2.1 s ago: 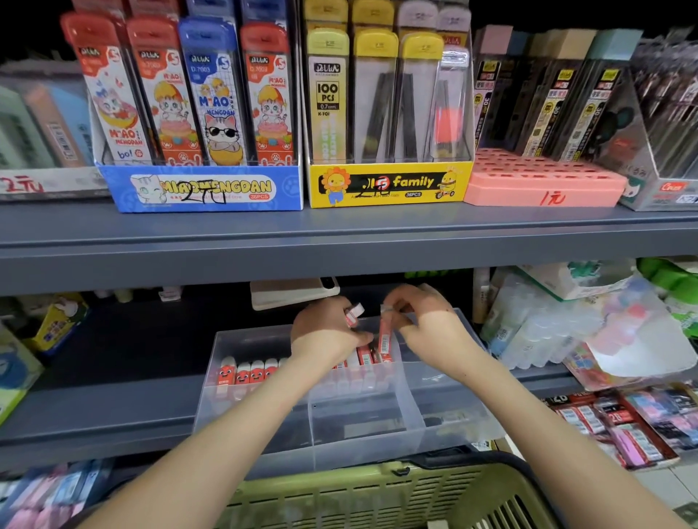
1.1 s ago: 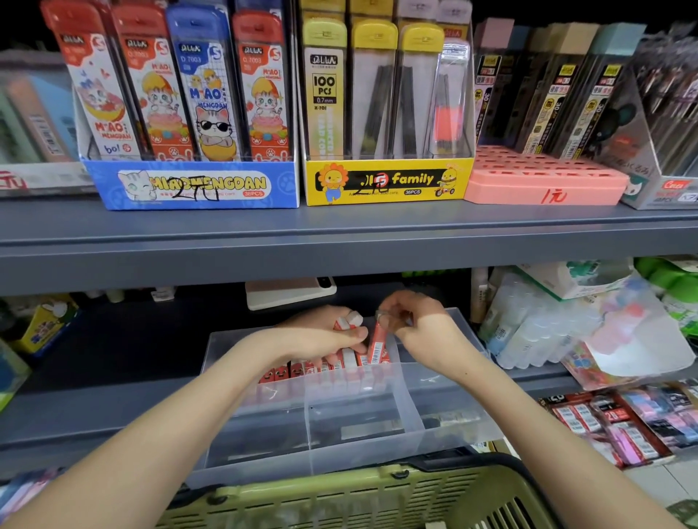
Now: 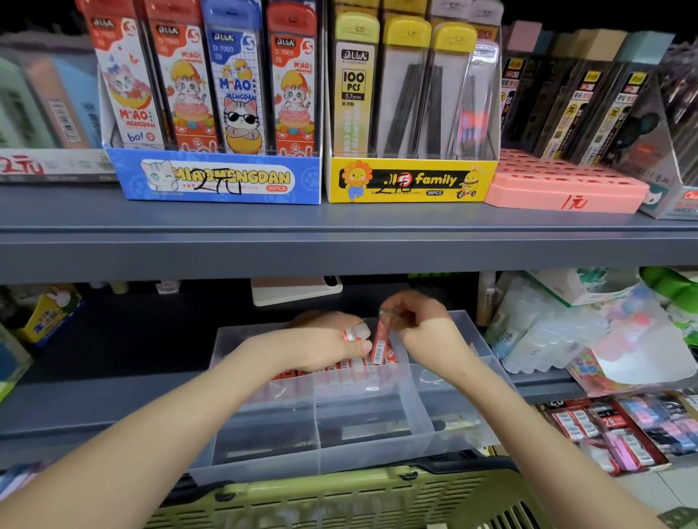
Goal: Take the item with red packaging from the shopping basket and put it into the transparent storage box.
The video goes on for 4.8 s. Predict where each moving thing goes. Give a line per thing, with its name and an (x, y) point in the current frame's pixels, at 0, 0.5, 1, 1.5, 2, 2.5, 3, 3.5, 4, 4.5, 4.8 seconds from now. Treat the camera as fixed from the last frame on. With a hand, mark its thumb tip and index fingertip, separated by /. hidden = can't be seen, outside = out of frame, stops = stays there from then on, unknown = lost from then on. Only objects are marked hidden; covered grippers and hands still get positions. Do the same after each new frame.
red-sleeved eraser: (381, 339) (381, 342) (380, 342) (379, 339) (379, 358) (378, 359) hidden hidden hidden hidden hidden
red-sleeved eraser: (359, 333) (358, 332) (358, 330) (358, 329) (356, 331) (340, 310) (309, 352) (344, 320) (254, 371) hidden hidden
red-sleeved eraser: (348, 335) (348, 335) (348, 333) (349, 333) (346, 334) (328, 340) (289, 364) (193, 377) (166, 401) (163, 387) (168, 401)
left hand: (371, 345)/(352, 348) (368, 345)/(349, 353) (369, 340)/(351, 348) (369, 342)/(354, 348) (370, 343)/(352, 349) (357, 312)/(352, 331) (336, 311)/(330, 337) (187, 317)/(212, 357) (145, 372)/(166, 360) (125, 368)/(160, 355) (140, 381)/(178, 363)
right hand: (389, 316)/(379, 311) (387, 319)/(371, 316) (386, 323)/(374, 316) (388, 320)/(371, 315) (368, 327)/(367, 326) (371, 355)/(373, 341) (338, 321)/(331, 316) (356, 303)/(353, 295) (257, 350)/(258, 350) (180, 358)/(186, 374) (144, 418)/(150, 420)

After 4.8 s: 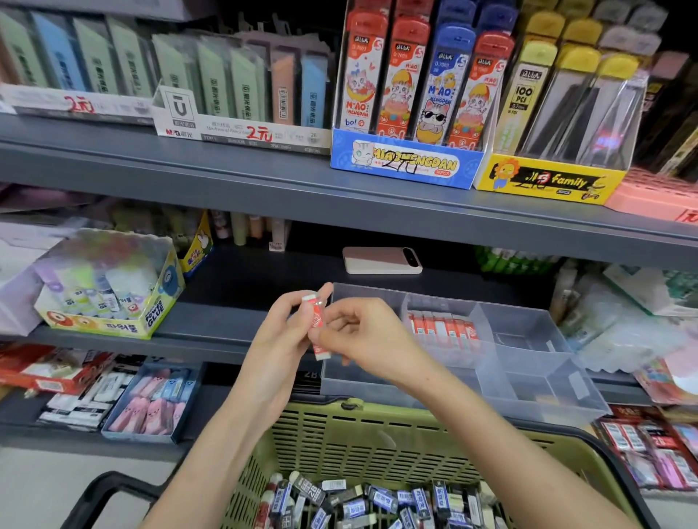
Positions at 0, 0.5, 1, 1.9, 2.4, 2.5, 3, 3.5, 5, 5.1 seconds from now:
red-sleeved eraser: (316, 326) (415, 310) (414, 322) stops
left hand: (311, 305)/(325, 299) (346, 338)/(337, 306) (347, 338)/(341, 306) (295, 426)/(307, 420) (312, 447)/(322, 429) (312, 450)/(323, 428) (362, 505)/(363, 496) outside (384, 516)/(377, 511) (384, 525)/(377, 518)
right hand: (308, 333)/(309, 336) (411, 322)/(428, 325) (414, 318)/(426, 331) outside outside/(415, 507) outside/(416, 520) (398, 527)/(404, 513) outside outside outside

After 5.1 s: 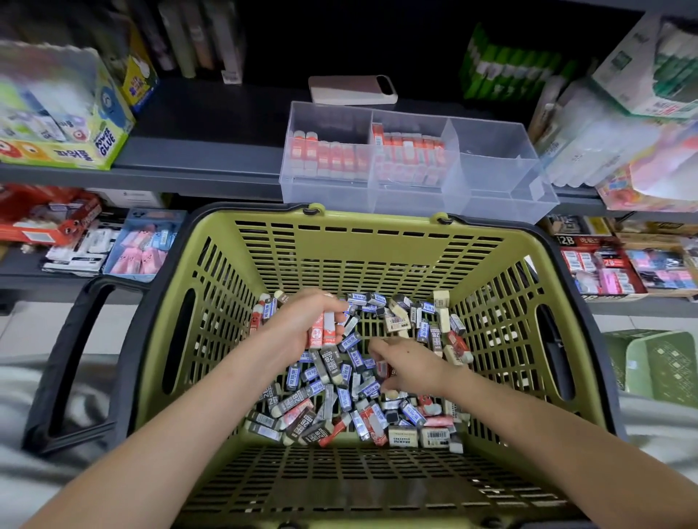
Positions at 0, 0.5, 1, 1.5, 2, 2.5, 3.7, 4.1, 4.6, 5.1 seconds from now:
bunch of red-sleeved erasers: (323, 329) (325, 346) (335, 357) (332, 349) (352, 350) (348, 342) (350, 315) (322, 245) (276, 118) (274, 123)
red-sleeved eraser: hidden hidden hidden hidden hidden hidden (389, 277) (373, 215) (398, 128) (389, 142)
red-sleeved eraser: hidden hidden hidden hidden hidden hidden hidden (341, 217) (288, 80) (285, 92)
left hand: (350, 310)/(345, 307) (356, 314)/(347, 321) (371, 329)/(356, 332) (358, 358)/(344, 337) (377, 355)/(369, 327) (376, 345)/(365, 319) (388, 316)/(375, 291) (356, 247)/(350, 223) (313, 96)/(297, 92) (305, 110)/(297, 99)
right hand: (381, 386)/(377, 361) (368, 358)/(374, 337) (340, 355)/(339, 352) (355, 402)/(369, 402) (426, 384)/(439, 378) (395, 362)/(406, 358) (363, 288)/(370, 290) (366, 204)/(361, 209) (394, 123)/(397, 127) (385, 130)/(408, 140)

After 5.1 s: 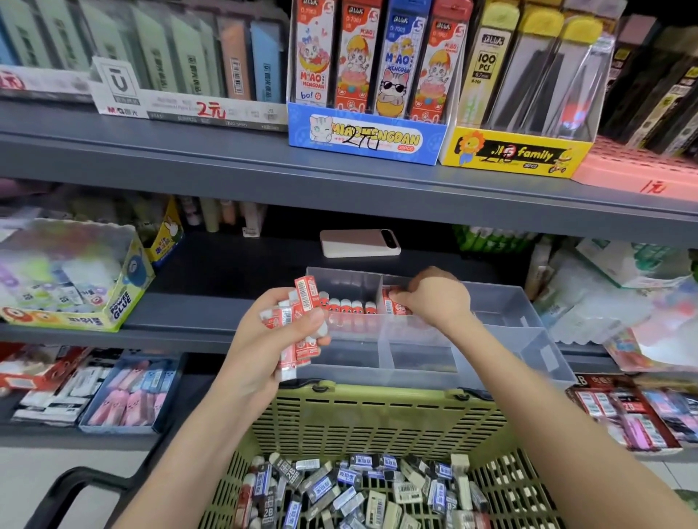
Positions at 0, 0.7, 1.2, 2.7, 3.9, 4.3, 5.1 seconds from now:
bunch of red-sleeved erasers: (296, 325) (270, 335) (267, 337) (269, 342) (266, 352) (270, 343) (272, 351)
red-sleeved eraser: (309, 299) (360, 279) (350, 300) (351, 314) (351, 314) (351, 314) hidden
red-sleeved eraser: hidden hidden hidden hidden (396, 285) (421, 301) (414, 306)
left hand: (327, 315)/(319, 297) (289, 306)/(290, 297) (288, 307)/(290, 305) (284, 315)/(278, 314) (288, 301)/(293, 312) (245, 287)/(281, 305) (297, 300)/(298, 328)
right hand: (393, 291)/(416, 302) (366, 276)/(370, 265) (343, 289)/(357, 296) (417, 286)/(416, 282) (398, 279)/(399, 294) (411, 300)/(428, 304) (317, 332)/(307, 325)

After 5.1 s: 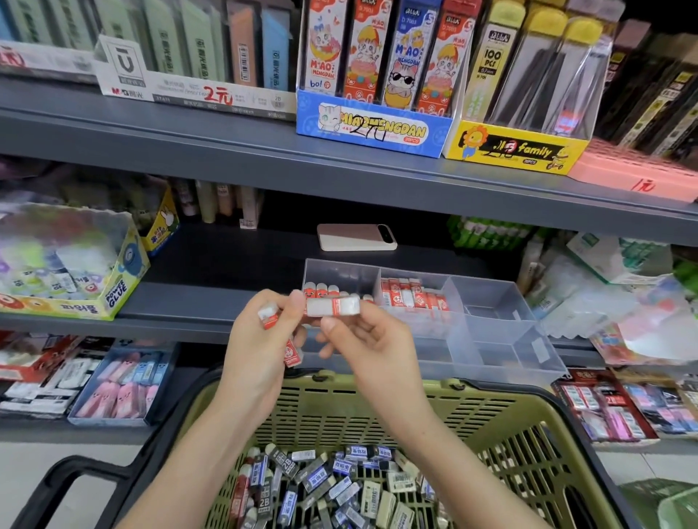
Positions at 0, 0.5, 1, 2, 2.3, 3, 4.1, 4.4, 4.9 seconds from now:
bunch of red-sleeved erasers: (280, 335) (299, 332) (311, 322) (450, 290) (442, 300) (453, 311) hidden hidden hidden
red-sleeved eraser: (332, 307) (436, 283) (430, 293) (430, 296) (430, 296) hidden hidden hidden hidden
left hand: (303, 287)/(303, 315) (294, 303)/(316, 292) (310, 303)/(313, 289) (340, 327)/(339, 299) (347, 337)/(342, 307) (327, 362)/(325, 343) (244, 409)/(248, 388) stops
right hand: (322, 319)/(314, 312) (438, 279)/(426, 281) (421, 289)/(443, 297) (444, 281)/(465, 308) (438, 295)/(455, 307) (375, 483)/(374, 475) outside/(243, 527) (277, 521)/(282, 512) (299, 484)/(304, 472)

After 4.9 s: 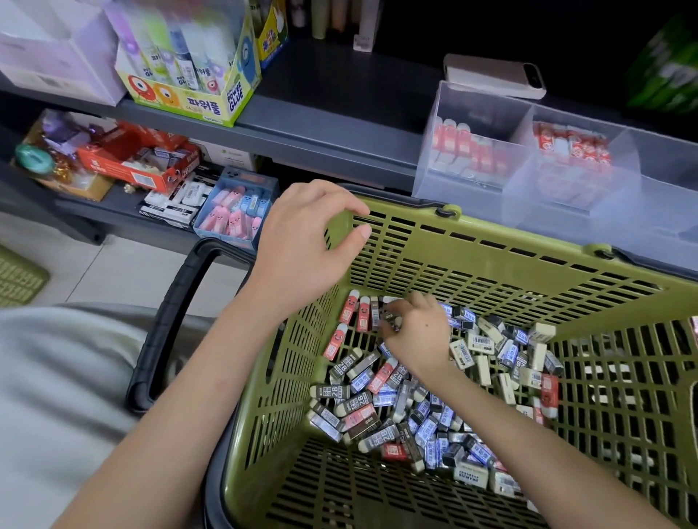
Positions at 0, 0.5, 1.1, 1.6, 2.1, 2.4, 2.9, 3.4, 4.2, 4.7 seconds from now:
bunch of red-sleeved erasers: (356, 310) (353, 306) (357, 311) (346, 281) (334, 282) (346, 303) (380, 308) (366, 315) (377, 313) (373, 316)
red-sleeved eraser: (336, 341) (336, 341) (336, 341) (336, 341) (338, 348) (389, 332) (381, 292) (368, 298) (376, 293) (374, 295)
red-sleeved eraser: (382, 375) (382, 375) (382, 375) (382, 375) (382, 375) (382, 375) (384, 375) (389, 358) (419, 314) (400, 322)
left hand: (364, 223)/(365, 208) (364, 223)/(366, 208) (355, 217)/(360, 204) (364, 233)/(390, 246) (358, 229)/(378, 253) (388, 257)/(382, 275) (412, 305)/(406, 293) (406, 319)/(388, 305) (420, 291)/(402, 288) (421, 291)/(402, 287)
right hand: (383, 321)/(388, 314) (337, 308)/(377, 307) (349, 309)/(352, 311) (377, 264)/(370, 252) (343, 349)/(342, 334) (400, 345)/(395, 325) (384, 374)/(379, 352) (387, 363)/(396, 358) (374, 420)/(375, 411) (354, 407)/(359, 405)

